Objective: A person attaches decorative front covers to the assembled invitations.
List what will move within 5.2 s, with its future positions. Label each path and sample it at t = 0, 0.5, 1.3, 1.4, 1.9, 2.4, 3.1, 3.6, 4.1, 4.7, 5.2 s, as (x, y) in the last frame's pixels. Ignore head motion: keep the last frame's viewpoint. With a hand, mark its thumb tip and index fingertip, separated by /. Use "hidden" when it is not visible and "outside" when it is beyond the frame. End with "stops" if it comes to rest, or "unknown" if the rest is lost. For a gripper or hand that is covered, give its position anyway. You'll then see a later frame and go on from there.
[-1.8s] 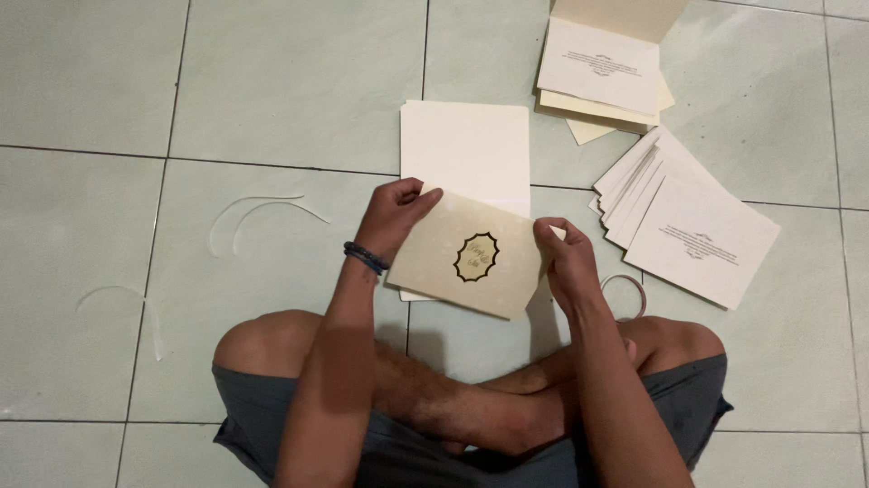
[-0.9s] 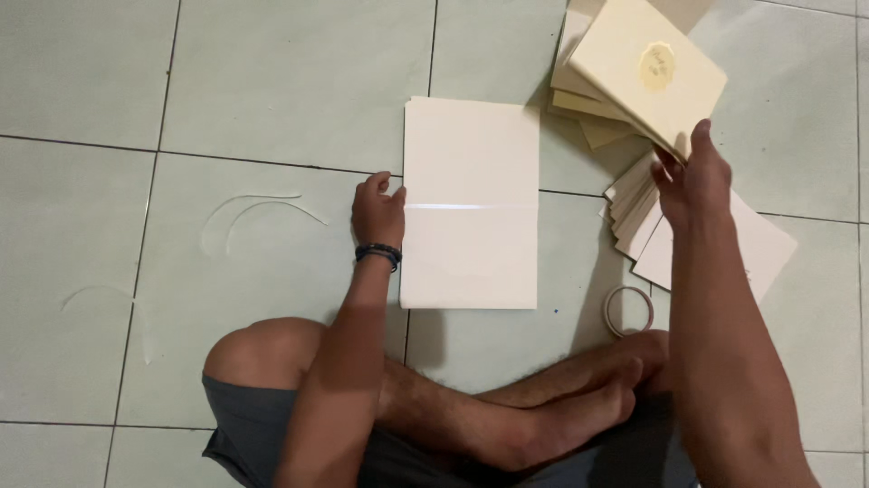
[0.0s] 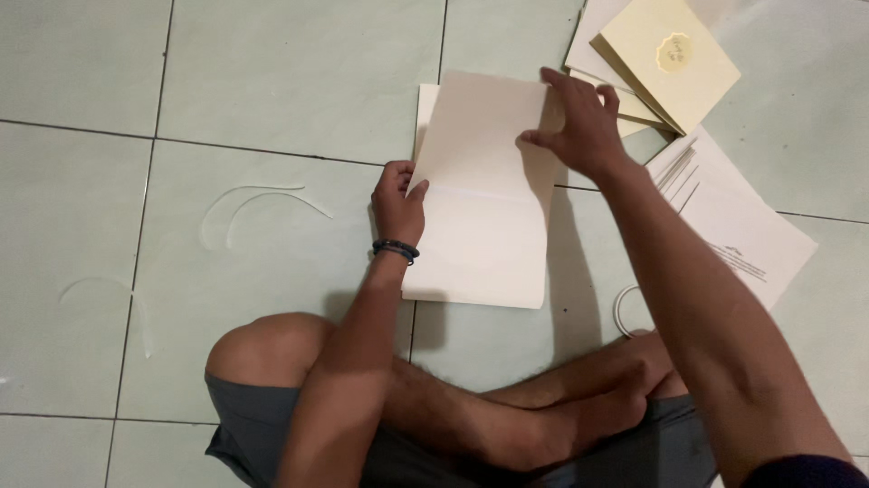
cream invitation cover with gold emblem: (482, 194) (460, 200) (471, 231) (469, 234) (471, 246) (469, 259) (474, 261) (470, 259) (490, 231) (449, 224) (453, 215)
left hand: (424, 184)/(415, 169) (417, 197)/(408, 169) (488, 267)/(478, 252) (485, 279)/(476, 257) (479, 333)/(472, 304) (490, 329)/(476, 310) (468, 301)/(473, 256) (471, 302)/(470, 260) (459, 220)/(402, 212) (437, 210)/(429, 206) (449, 241)/(440, 238)
right hand: (522, 141)/(543, 74) (562, 103)/(567, 94) (477, 238)/(464, 172) (473, 246)/(464, 177) (464, 273)/(460, 200) (462, 285)/(459, 219) (477, 261)/(458, 225) (468, 250)/(470, 202) (543, 193)/(536, 192) (506, 219)/(507, 215) (504, 217)/(527, 202)

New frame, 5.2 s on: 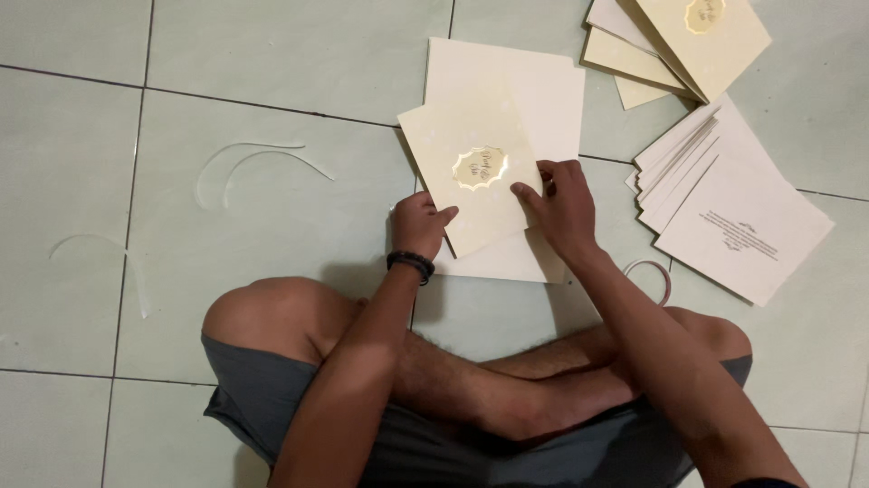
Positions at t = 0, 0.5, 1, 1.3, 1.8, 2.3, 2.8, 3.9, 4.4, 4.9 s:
cream invitation cover with gold emblem: (474, 169) (475, 171) (477, 177) (477, 177) (478, 179) (476, 178) (476, 176) (479, 177) (491, 212) (497, 216)
left hand: (456, 210)/(446, 207) (456, 211)/(448, 208) (453, 218)/(432, 215) (457, 216)/(468, 190) (505, 230)/(515, 191) (502, 231)/(512, 192) (502, 232)/(510, 191) (493, 232)/(508, 193) (434, 182)/(420, 146) (426, 161)/(429, 143)
right hand: (515, 186)/(540, 172) (513, 191)/(541, 151) (510, 198)/(506, 166) (510, 199)/(505, 165) (527, 183)/(521, 160) (507, 115)/(523, 117) (520, 144)/(533, 143) (549, 216)/(548, 203) (554, 175)/(555, 157) (507, 272)/(493, 211)

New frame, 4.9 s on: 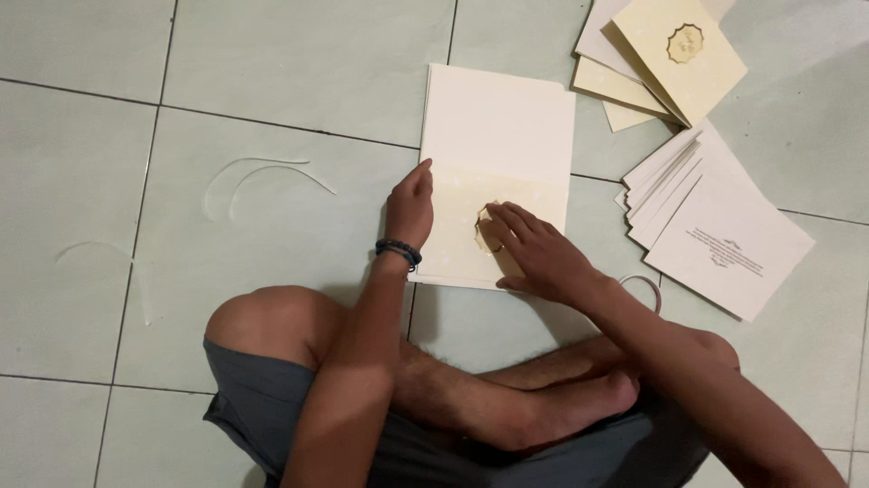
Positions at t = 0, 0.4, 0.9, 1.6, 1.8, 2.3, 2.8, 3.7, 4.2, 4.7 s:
cream invitation cover with gold emblem: (492, 229) (490, 236) (500, 238) (502, 176) stops
thin tape backing strip: hidden hidden hidden (515, 173) (515, 173) (515, 173) (515, 173) (491, 177) (514, 104) (695, 34)
left hand: (424, 177)/(427, 160) (417, 188)/(430, 166) (432, 196)/(452, 172) (435, 166)/(416, 143) (441, 168)/(431, 163) (497, 212)/(489, 167) (508, 228)/(498, 183) (507, 234)/(512, 207) (505, 238)/(512, 209) (504, 236)/(514, 222)
right hand: (501, 284)/(487, 225) (487, 278)/(489, 216) (505, 221)/(516, 169) (559, 190)/(580, 170) (517, 215)/(538, 167) (519, 218)/(539, 174) (548, 198)/(551, 184) (548, 195)/(547, 191) (566, 83)/(564, 70) (753, 95)/(775, 72)

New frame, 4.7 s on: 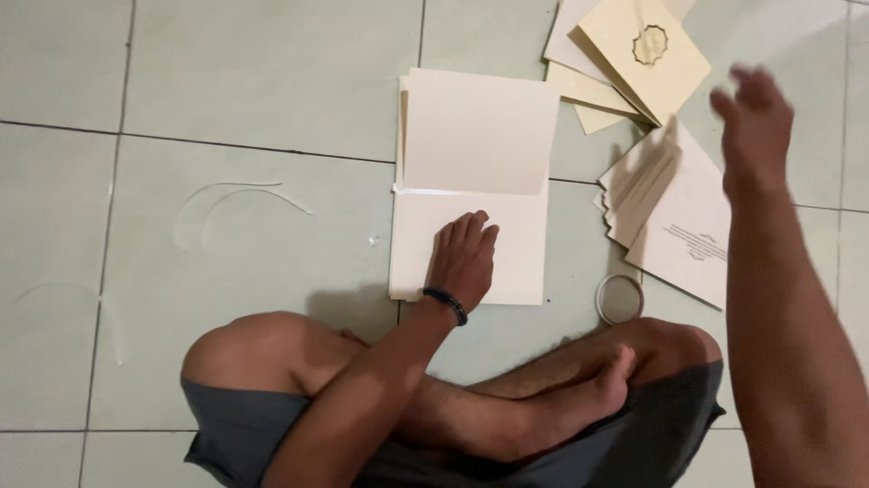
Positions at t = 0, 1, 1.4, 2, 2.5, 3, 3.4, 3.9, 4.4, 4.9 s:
white printed insert sheet: (690, 241) (579, 259) (520, 268) (481, 260) (479, 249) (474, 244) stops
left hand: (485, 246)/(494, 231) (464, 221)/(471, 206) (448, 217)/(450, 199) (414, 210)/(408, 205) (408, 205)/(407, 199) (402, 205)/(402, 202) stops

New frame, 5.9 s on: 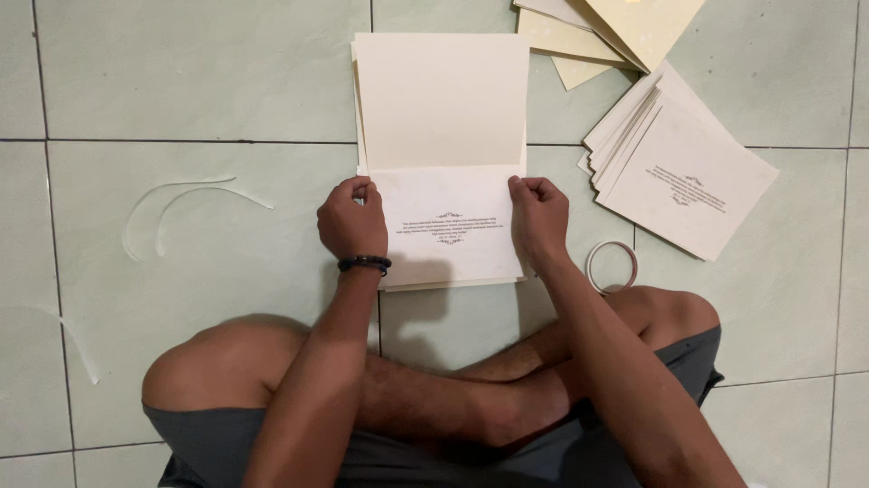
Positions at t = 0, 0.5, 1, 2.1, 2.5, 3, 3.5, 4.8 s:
cream invitation cover with gold emblem: (444, 157) (444, 157) (444, 157) (444, 157) (444, 157) (444, 157) (444, 161) (444, 228)
left hand: (367, 190)/(364, 181) (366, 189)/(364, 181) (366, 189)/(365, 182) (368, 189)/(366, 180) (378, 190)/(370, 170) (421, 210)/(422, 175) (384, 189)/(363, 155) (370, 181)/(367, 159)
right hand: (512, 179)/(508, 185) (513, 179)/(509, 185) (512, 177)/(509, 185) (456, 196)/(450, 172) (432, 226)/(429, 186) (467, 211)/(464, 176) (502, 198)/(506, 169) (488, 222)/(430, 182)

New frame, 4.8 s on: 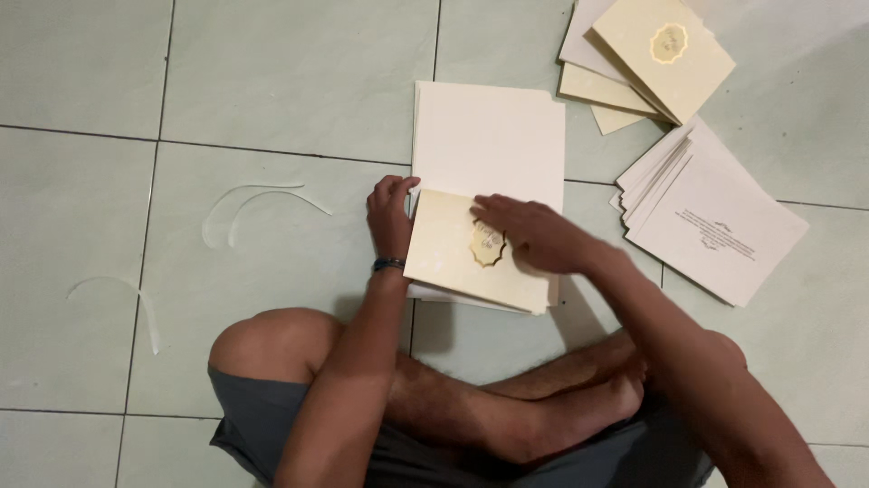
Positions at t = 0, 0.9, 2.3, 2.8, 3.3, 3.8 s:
cream invitation cover with gold emblem: (482, 247) (478, 257) (498, 271) (487, 246) stops
left hand: (417, 202)/(417, 182) (476, 245)/(467, 202) (469, 233)/(471, 230) (436, 197)/(441, 190) (430, 198)/(436, 183) (442, 189)/(441, 195)
right hand: (522, 246)/(474, 206) (497, 276)/(490, 227) (496, 229)/(497, 231) (530, 198)/(528, 199) (523, 196)/(522, 187) (530, 194)/(528, 187)

